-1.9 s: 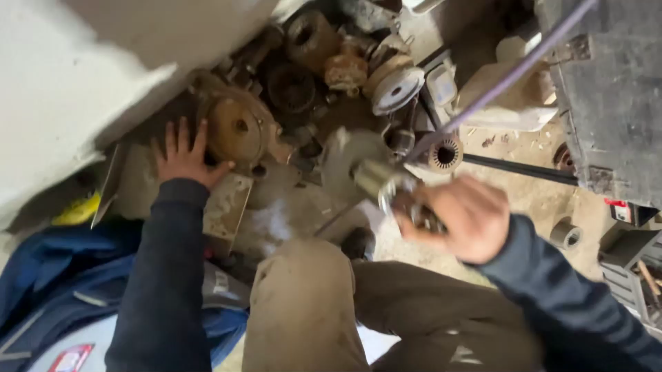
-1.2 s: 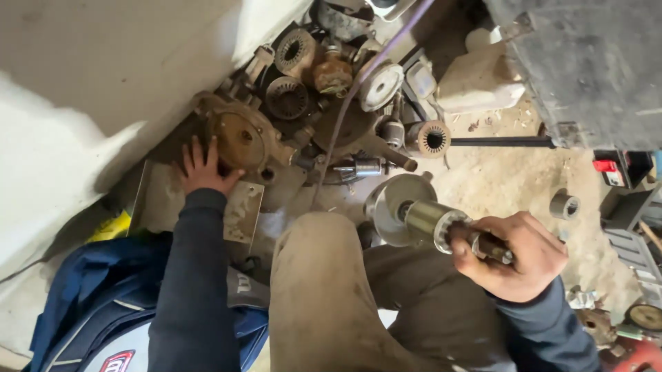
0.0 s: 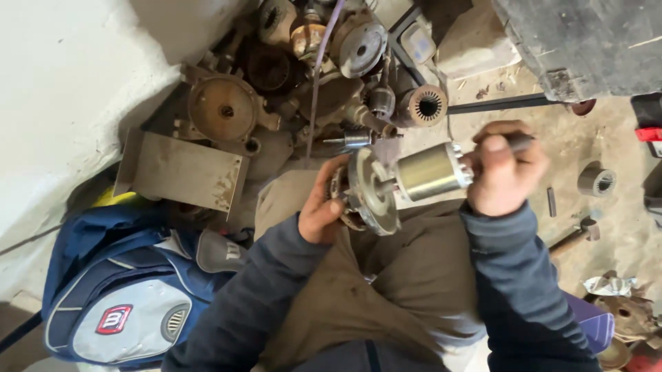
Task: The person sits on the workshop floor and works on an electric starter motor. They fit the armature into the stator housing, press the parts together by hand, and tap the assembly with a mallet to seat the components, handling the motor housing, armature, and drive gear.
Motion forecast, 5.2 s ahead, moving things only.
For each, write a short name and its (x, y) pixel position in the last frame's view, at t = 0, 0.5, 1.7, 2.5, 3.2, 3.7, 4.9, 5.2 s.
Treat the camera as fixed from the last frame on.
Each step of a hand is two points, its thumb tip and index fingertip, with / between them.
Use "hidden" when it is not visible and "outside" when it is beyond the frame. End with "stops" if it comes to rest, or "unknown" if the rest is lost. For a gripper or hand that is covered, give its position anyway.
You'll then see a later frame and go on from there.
motor armature with end plate and gear: (414, 178) (398, 161) (392, 167) (386, 168) (375, 163) (382, 158) (371, 158) (369, 158)
left hand: (337, 205)/(346, 158) (367, 217)/(339, 150) (380, 222)/(350, 165) (368, 222)/(332, 152) (357, 211)/(333, 147) (353, 218)/(329, 147) (308, 201)/(308, 143) (305, 200)/(307, 143)
right hand: (499, 138)/(485, 138) (463, 107)/(451, 118) (424, 117)/(407, 133) (426, 115)/(408, 121) (421, 111)/(403, 118) (436, 105)/(411, 121) (456, 118)/(431, 118) (452, 119)/(431, 121)

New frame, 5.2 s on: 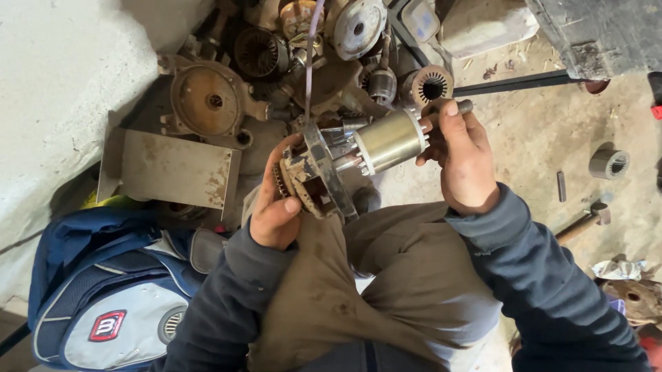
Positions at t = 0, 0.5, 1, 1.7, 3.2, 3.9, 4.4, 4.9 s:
motor armature with end plate and gear: (364, 153) (366, 154) (366, 157) (378, 157) (387, 178) (393, 172) (397, 188) (392, 190)
left hand: (293, 204)/(295, 138) (297, 203)/(298, 138) (301, 212)/(298, 138) (320, 229)/(311, 138) (342, 264)/(325, 170) (347, 243)/(332, 153) (358, 249)/(336, 170) (354, 247)/(339, 170)
right hand: (457, 107)/(433, 110) (457, 106)/(432, 114) (449, 107)/(425, 121) (456, 106)/(431, 118) (459, 118)/(439, 121) (434, 131)/(416, 126) (415, 148)/(391, 151) (406, 164)/(395, 148)

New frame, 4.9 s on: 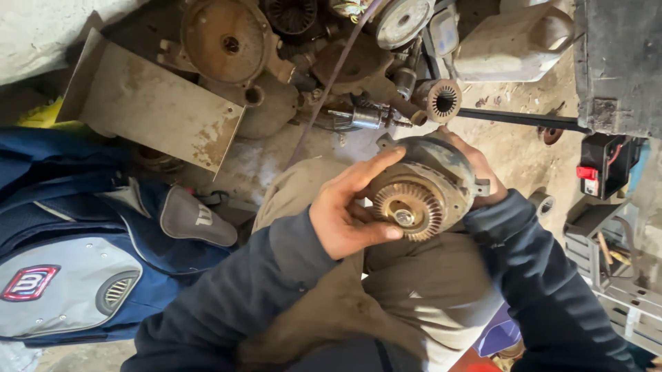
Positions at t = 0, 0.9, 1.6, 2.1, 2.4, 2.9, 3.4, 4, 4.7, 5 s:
motor armature with end plate and gear: (426, 186) (428, 155) (465, 236) (512, 243) (513, 213) (572, 222) (594, 228) (579, 218) (535, 218) (538, 215)
left hand: (394, 235)/(398, 154) (318, 159)/(347, 123) (402, 169)/(417, 184) (435, 198)/(440, 204) (455, 193)/(454, 197) (444, 158)/(439, 150) (596, 148)/(591, 140) (557, 195)/(552, 194) (502, 209)/(496, 203) (501, 203)/(500, 198)
right hand: (431, 165)/(422, 146) (533, 173)/(526, 143) (522, 288)/(577, 283) (628, 301)/outside (588, 251)/(608, 240) (564, 231)/(575, 225) (583, 232)/(598, 231) (574, 227)/(585, 228) (568, 229)/(577, 233) (576, 225)/(586, 226)

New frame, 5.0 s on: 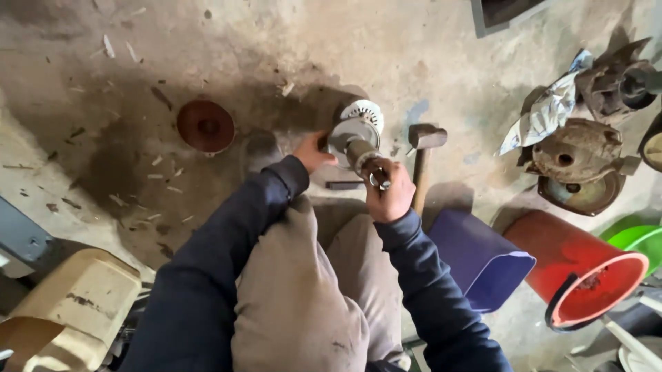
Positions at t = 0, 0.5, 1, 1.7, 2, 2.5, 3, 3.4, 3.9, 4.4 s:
motor armature with end plate and gear: (359, 151) (364, 138) (366, 137) (369, 128) (374, 127) (360, 138) (365, 127) (362, 134) stops
left hand: (335, 156)/(337, 130) (349, 158)/(359, 102) (380, 160)/(381, 135) (382, 145)/(380, 121) (385, 139)/(384, 120) (376, 126)/(373, 119) (364, 111)/(350, 95) (357, 125)/(348, 101) (353, 122)/(342, 88) (360, 137)/(360, 82)
right hand: (370, 171)/(378, 160) (367, 157)/(381, 140) (397, 162)/(408, 134) (412, 167)/(429, 162) (394, 169)/(411, 151) (357, 175)/(375, 147) (369, 166)/(371, 153) (366, 170)/(368, 160) (363, 167)/(371, 152) (347, 175)/(355, 159)

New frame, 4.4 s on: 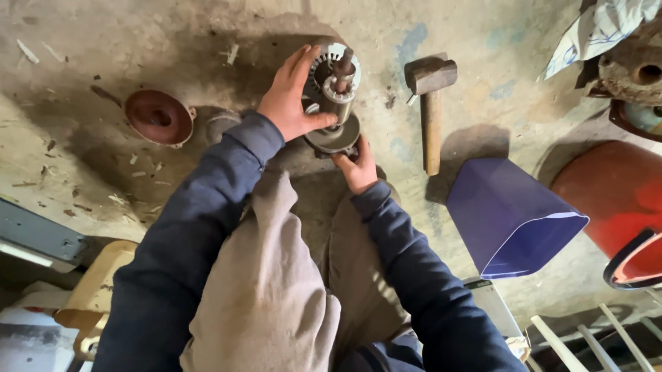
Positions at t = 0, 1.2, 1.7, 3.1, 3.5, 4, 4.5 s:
motor armature with end plate and gear: (336, 103) (335, 107) (350, 77) (350, 62) (343, 68) (342, 67) (347, 72)
short dark metal bar: (338, 154) (338, 154) (338, 154) (343, 90) (314, 69) (316, 66) (328, 72)
left hand: (332, 117)/(315, 47) (336, 81)/(330, 6) (324, 67)/(290, 27) (323, 63)/(273, 18) (324, 73)/(275, 23) (321, 78)/(280, 28) (341, 53)/(325, 7)
right hand: (336, 156)/(344, 134) (350, 147)/(363, 144) (394, 90)/(404, 73) (379, 104)/(377, 94) (335, 70)/(340, 65) (334, 64)/(335, 49) (323, 66)/(336, 8)

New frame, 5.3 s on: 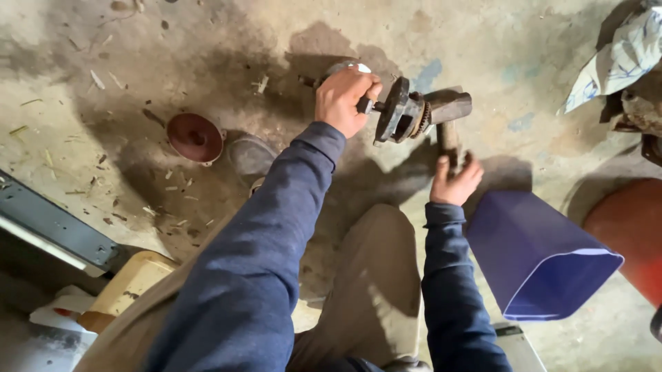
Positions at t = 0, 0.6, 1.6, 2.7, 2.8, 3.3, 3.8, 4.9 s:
motor armature with end plate and gear: (376, 103) (378, 111) (377, 111) (361, 117) (362, 120) (362, 113) (359, 110) (372, 104)
wooden-handled mallet: (448, 134) (438, 198) (520, 254) (372, 158) (372, 156) (382, 151) (368, 156) (420, 210)
short dark metal bar: (364, 104) (364, 108) (367, 111) hidden hidden (365, 87) hidden hidden
left hand: (373, 82)/(374, 81) (379, 87)/(371, 89) (377, 89)/(374, 92) (378, 91)/(372, 80) (384, 91)/(382, 75) (369, 94)/(375, 63) (374, 100)/(378, 82) (367, 101)/(374, 85)
right hand: (446, 153)/(471, 145) (421, 208)/(425, 200) (460, 195)/(470, 183) (373, 171)/(382, 164) (375, 169)/(384, 163) (387, 169)/(393, 158) (373, 169)/(381, 157) (403, 224)/(412, 214)

